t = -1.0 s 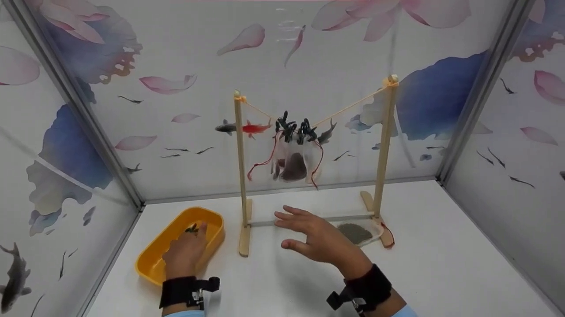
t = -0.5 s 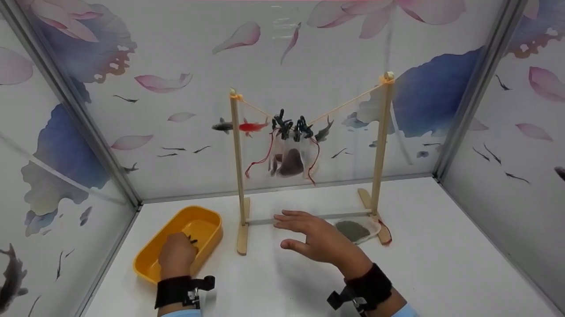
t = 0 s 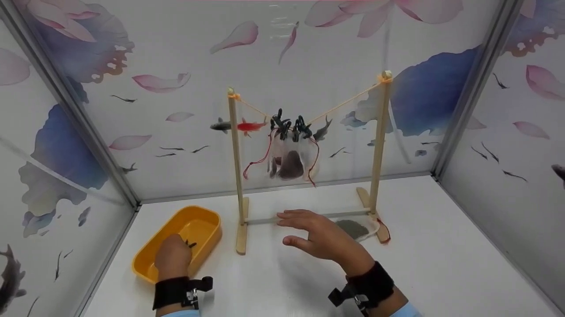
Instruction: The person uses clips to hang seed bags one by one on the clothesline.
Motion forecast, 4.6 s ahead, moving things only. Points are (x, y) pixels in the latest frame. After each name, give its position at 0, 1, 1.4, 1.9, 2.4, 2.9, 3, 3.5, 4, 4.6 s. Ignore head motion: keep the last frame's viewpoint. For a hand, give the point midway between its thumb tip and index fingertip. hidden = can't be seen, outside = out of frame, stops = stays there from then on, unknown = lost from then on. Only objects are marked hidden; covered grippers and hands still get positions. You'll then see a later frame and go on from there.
dark plastic clip: (190, 245) (181, 231) (225, 208) (299, 213) (319, 199) (354, 183) (355, 183) (349, 186) (341, 188) (325, 157)
mesh bag of gray-green seeds with red drawstring: (355, 229) (355, 229) (355, 229) (355, 229) (355, 229) (355, 229) (371, 228) (344, 235) (304, 232) (244, 191)
left hand: (190, 249) (195, 237) (234, 205) (309, 212) (329, 199) (352, 214) (361, 225) (342, 248) (303, 233) (247, 170)
right hand: (284, 233) (291, 227) (303, 208) (306, 211) (324, 197) (357, 179) (360, 178) (354, 182) (349, 184) (335, 150)

